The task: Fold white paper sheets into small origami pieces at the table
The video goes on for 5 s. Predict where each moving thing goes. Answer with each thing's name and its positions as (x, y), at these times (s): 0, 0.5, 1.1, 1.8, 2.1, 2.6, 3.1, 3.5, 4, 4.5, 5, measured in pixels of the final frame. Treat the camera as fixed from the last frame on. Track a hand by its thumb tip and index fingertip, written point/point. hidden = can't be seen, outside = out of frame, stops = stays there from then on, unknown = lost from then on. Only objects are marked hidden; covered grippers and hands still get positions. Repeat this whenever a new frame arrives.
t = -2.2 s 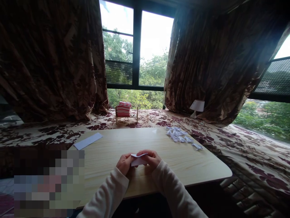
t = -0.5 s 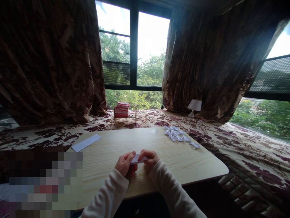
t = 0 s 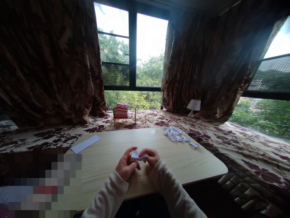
white paper sheet: (137, 156) (137, 156) (136, 156) (135, 154) (136, 154) (139, 157) (139, 158) (140, 159) (138, 153) (134, 152) (133, 152)
left hand: (140, 162)/(137, 149) (141, 161)/(137, 151) (139, 161)/(136, 151) (134, 154)/(133, 151) (137, 155)/(136, 153) (136, 155)/(137, 164) (137, 156)/(139, 164) (138, 158)/(137, 168) (136, 155)/(138, 160) (135, 155)/(135, 155) (137, 156)/(135, 154)
right hand: (142, 158)/(140, 157) (142, 158)/(139, 158) (140, 158)/(139, 160) (141, 149)/(138, 152) (138, 152)/(140, 155) (140, 151)/(141, 154) (139, 153)/(140, 155) (138, 156)/(138, 157) (149, 143)/(146, 147) (141, 150)/(141, 154) (139, 155)/(138, 151)

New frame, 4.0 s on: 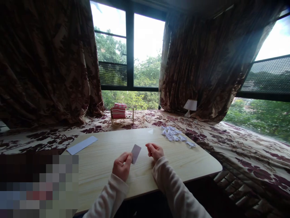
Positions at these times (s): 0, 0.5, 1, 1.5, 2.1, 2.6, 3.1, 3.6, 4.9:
white paper sheet: (135, 153) (132, 152) (130, 153) (135, 155) (135, 156) (136, 158) (136, 160) (137, 161) (134, 159)
left hand: (134, 155)/(136, 160) (133, 155)/(133, 155) (134, 156)/(133, 155) (132, 156)/(131, 152) (132, 157)/(131, 158) (133, 158)/(133, 159) (136, 159)/(137, 163) (137, 160)/(138, 165) (134, 157)/(136, 158)
right hand: (147, 143)/(144, 147) (139, 151)/(139, 154) (137, 155)/(136, 151) (139, 155)/(138, 156) (138, 154)/(138, 156) (139, 155)/(139, 157) (137, 156)/(139, 155) (137, 156)/(138, 159) (144, 147)/(139, 157)

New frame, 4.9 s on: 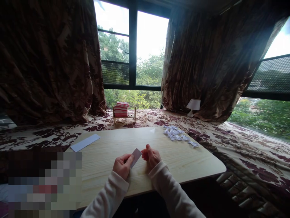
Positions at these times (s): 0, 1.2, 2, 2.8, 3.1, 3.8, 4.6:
white paper sheet: (135, 157) (137, 157) (136, 167) (135, 169) (136, 175) (135, 178) (135, 180)
left hand: (136, 155)/(138, 156) (136, 154)/(137, 161) (136, 181)/(141, 172) (134, 182)/(139, 172) (133, 188)/(138, 181) (132, 193)/(136, 187) (133, 197)/(133, 190)
right hand: (145, 145)/(140, 155) (140, 151)/(139, 155) (141, 163)/(141, 166) (140, 188)/(139, 177) (140, 185)/(136, 184) (144, 188)/(138, 184) (141, 192)/(133, 187)

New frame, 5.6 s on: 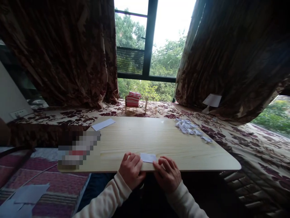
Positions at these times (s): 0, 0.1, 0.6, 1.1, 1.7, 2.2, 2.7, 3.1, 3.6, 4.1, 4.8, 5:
white paper sheet: (148, 158) (148, 158) (148, 157) (149, 157) (144, 126) (143, 130) (145, 132) (148, 134) (148, 133) (147, 135) stops
left hand: (143, 167)/(144, 164) (143, 167)/(144, 164) (143, 168)/(143, 164) (144, 161)/(144, 152) (145, 128)/(145, 129) (143, 133)/(144, 132) (146, 132)/(146, 134) (148, 135)/(147, 138) (145, 132)/(145, 132) (143, 135)/(145, 130) (142, 135)/(144, 133) (143, 131)/(146, 131)
right hand: (158, 167)/(153, 162) (157, 167)/(154, 163) (159, 168)/(156, 162) (152, 161)/(153, 153) (148, 131)/(146, 130) (147, 133)/(147, 127) (148, 132)/(147, 130) (152, 128)/(152, 127) (154, 128)/(156, 126) (151, 130)/(152, 130) (151, 132)/(151, 133) (151, 132)/(151, 132)

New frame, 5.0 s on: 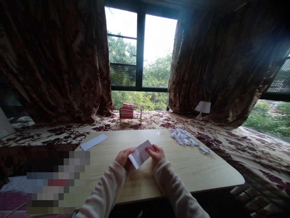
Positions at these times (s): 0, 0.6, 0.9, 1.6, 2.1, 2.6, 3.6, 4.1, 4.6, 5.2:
white paper sheet: (141, 154) (145, 150) (146, 149) (145, 151) (147, 145) (148, 146) (142, 155) (142, 160) (146, 183) (148, 184)
white paper sheet: hidden hidden hidden (135, 155) (132, 146) (120, 145) (93, 142) stops
left hand: (137, 149)/(140, 149) (139, 152)/(139, 145) (139, 153)/(139, 145) (136, 150)/(135, 149) (124, 140)/(124, 140) unknown
right hand: (146, 148)/(146, 149) (149, 145)/(149, 147) (149, 145)/(150, 147) (145, 150)/(145, 142) (148, 147)/(146, 146) (149, 148)/(147, 147) (148, 148)/(150, 140) (146, 153)/(146, 148) (153, 172)/(151, 171) (154, 174)/(149, 170)

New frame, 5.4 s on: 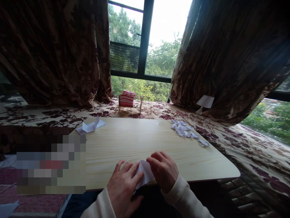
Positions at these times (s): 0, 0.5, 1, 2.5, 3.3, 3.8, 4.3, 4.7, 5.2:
white paper sheet: (144, 173) (143, 173) (143, 174) (141, 175) (141, 175) (143, 175) (143, 178) (144, 182) (149, 180)
left hand: (142, 198)/(146, 175) (141, 197)/(146, 172) (136, 194)/(145, 172) (140, 187)/(143, 176) (138, 186)/(144, 176) (146, 189)/(147, 170) (145, 188)/(147, 167) (144, 205)/(143, 175) (148, 190)/(151, 172)
right hand: (151, 161)/(147, 162) (147, 169)/(147, 172) (147, 172)/(145, 173) (149, 173)/(146, 176) (148, 177)/(145, 179) (147, 193)/(144, 176) (149, 192)/(144, 174) (160, 189)/(147, 177) (156, 179)/(149, 175)

